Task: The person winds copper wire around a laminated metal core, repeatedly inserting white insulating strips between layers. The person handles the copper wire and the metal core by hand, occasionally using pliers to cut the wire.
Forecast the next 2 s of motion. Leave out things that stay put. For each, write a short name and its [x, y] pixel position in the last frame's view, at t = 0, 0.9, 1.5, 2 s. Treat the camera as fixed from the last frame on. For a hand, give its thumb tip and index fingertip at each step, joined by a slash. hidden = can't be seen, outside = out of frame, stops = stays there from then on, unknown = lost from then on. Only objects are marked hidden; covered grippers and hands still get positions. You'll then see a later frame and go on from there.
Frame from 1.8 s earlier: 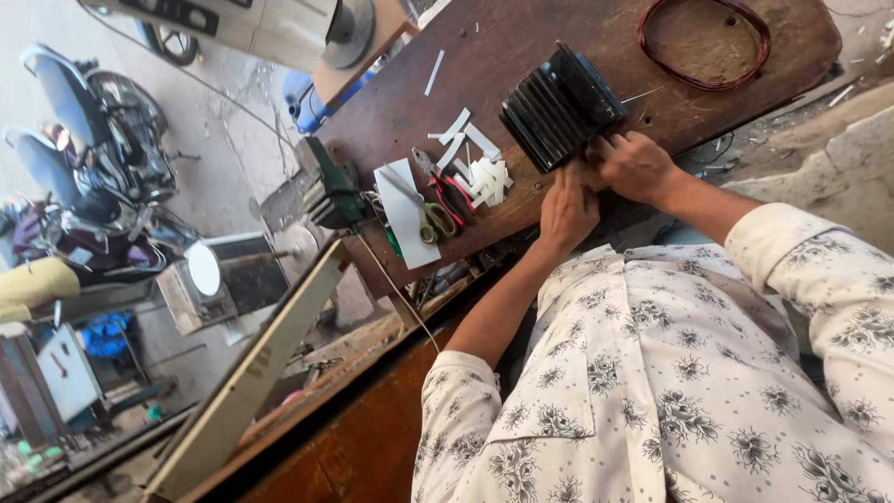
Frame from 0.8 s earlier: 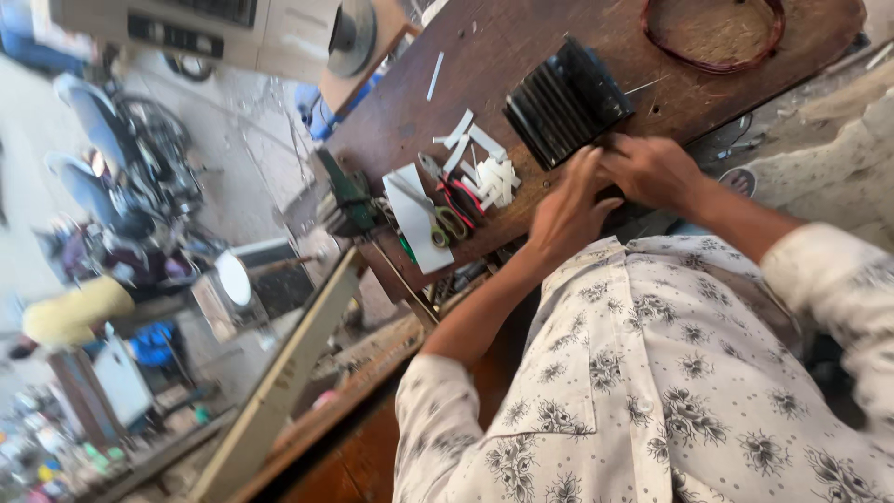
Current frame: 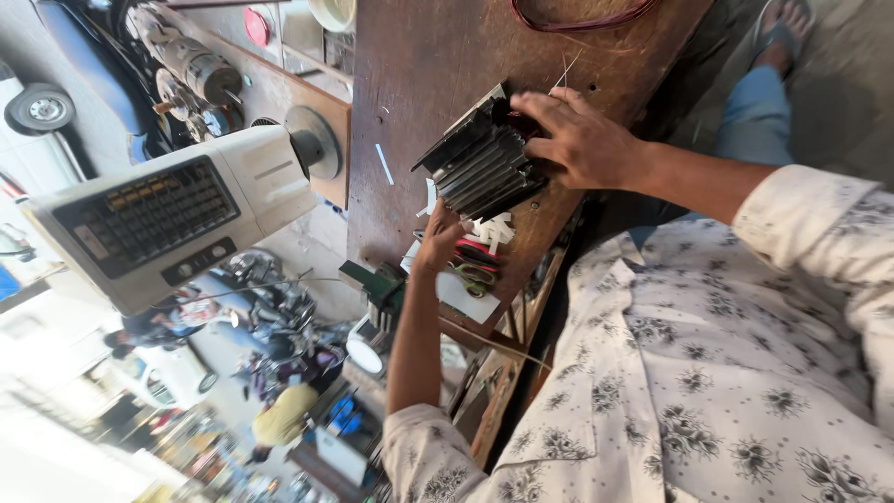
black finned motor stator with copper windings: [482, 156] [483, 176] [482, 178] [484, 193]
left hand: [470, 227]/[462, 181] [460, 221]/[459, 202] [456, 229]/[454, 214] [460, 248]/[460, 233]
right hand: [551, 172]/[530, 148] [536, 185]/[543, 162] [538, 177]/[547, 158] [542, 168]/[560, 161]

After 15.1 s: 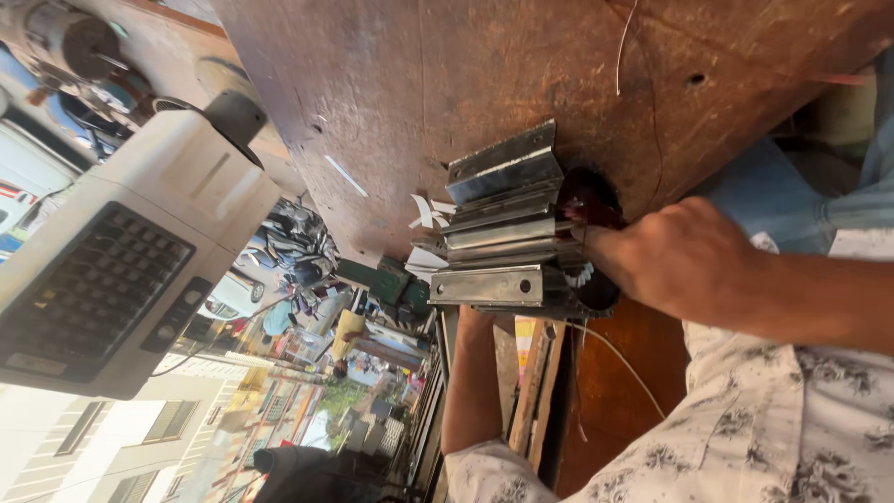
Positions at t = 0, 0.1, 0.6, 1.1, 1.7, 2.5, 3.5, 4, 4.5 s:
black finned motor stator with copper windings: [520, 224] [520, 224] [516, 228] [516, 229] [522, 235] [516, 233] [527, 245] [528, 249] [536, 256]
left hand: [501, 273]/[496, 237] [499, 272]/[494, 235] [500, 261]/[493, 225] [496, 263]/[486, 227] [510, 255]/[498, 219] [512, 254]/[496, 219] [526, 271]/[507, 237] [532, 279]/[512, 245] [580, 261]/[558, 227]
right hand: [613, 245]/[594, 239] [612, 247]/[594, 245] [576, 250]/[593, 251] [601, 247]/[565, 206] [622, 237]/[584, 205] [571, 243]/[572, 253] [608, 246]/[595, 237] [621, 245]/[594, 244] [621, 262]/[586, 247]

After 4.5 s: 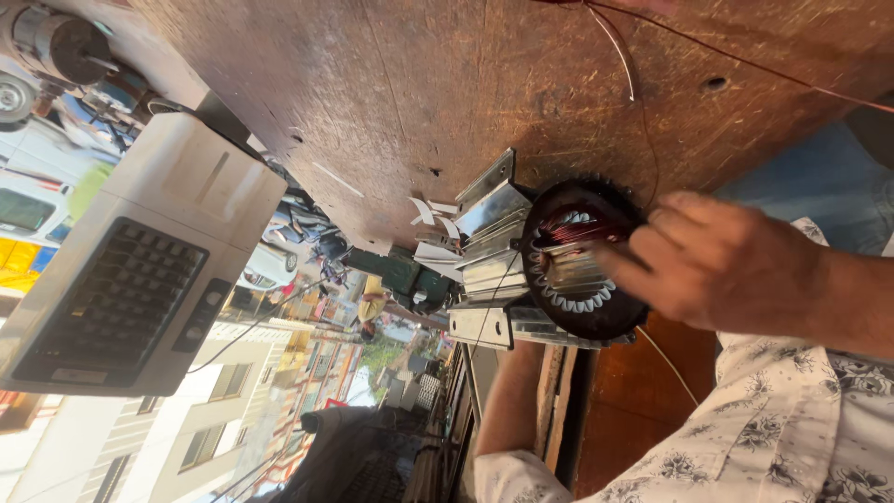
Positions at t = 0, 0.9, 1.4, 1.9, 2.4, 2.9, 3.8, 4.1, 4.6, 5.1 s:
black finned motor stator with copper windings: [545, 254] [589, 249] [586, 236] [598, 240] [597, 262] [590, 372] stops
white insulating strip: hidden hidden hidden hidden hidden hidden [504, 260] [469, 379] [514, 501] outside
right hand: [641, 256]/[601, 240] [735, 266]/[662, 240] [709, 235]/[637, 232] [688, 247]/[672, 225] [737, 234]/[666, 215] [760, 309]/[732, 302] [502, 267]/[501, 252] [490, 415]/[474, 404] outside outside

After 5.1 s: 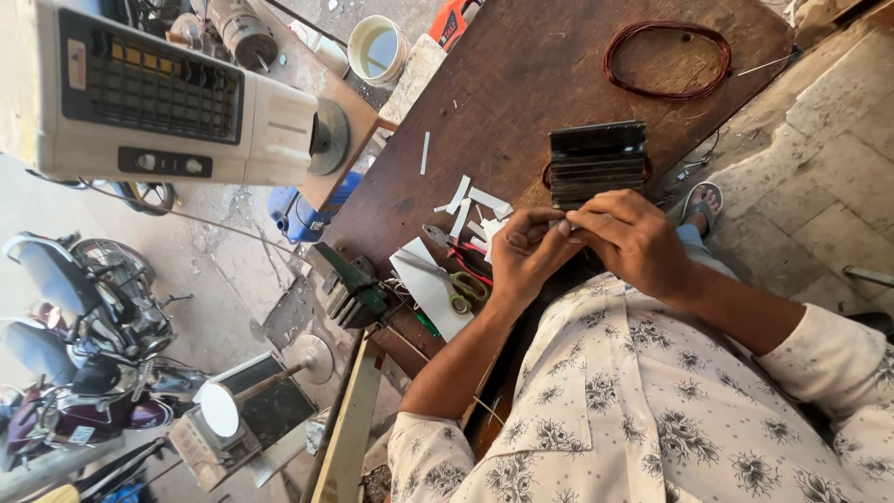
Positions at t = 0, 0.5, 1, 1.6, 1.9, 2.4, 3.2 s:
black finned motor stator with copper windings: [598, 162] [598, 162] [574, 174] [563, 187] [557, 196] [562, 194] [549, 199]
white insulating strip: [562, 224] [624, 234] [622, 188] hidden hidden hidden hidden
left hand: [564, 228]/[563, 216] [599, 237]/[604, 225] [573, 233]/[558, 211] [562, 248]/[555, 240] [554, 263]/[549, 255] [550, 273]/[555, 254] [534, 276]/[539, 264]
right hand: [578, 234]/[574, 211] [641, 228]/[647, 213] [639, 199]/[632, 189] [620, 214]/[615, 204] [611, 217]/[608, 208] [619, 206]/[619, 199] [623, 213]/[619, 196]

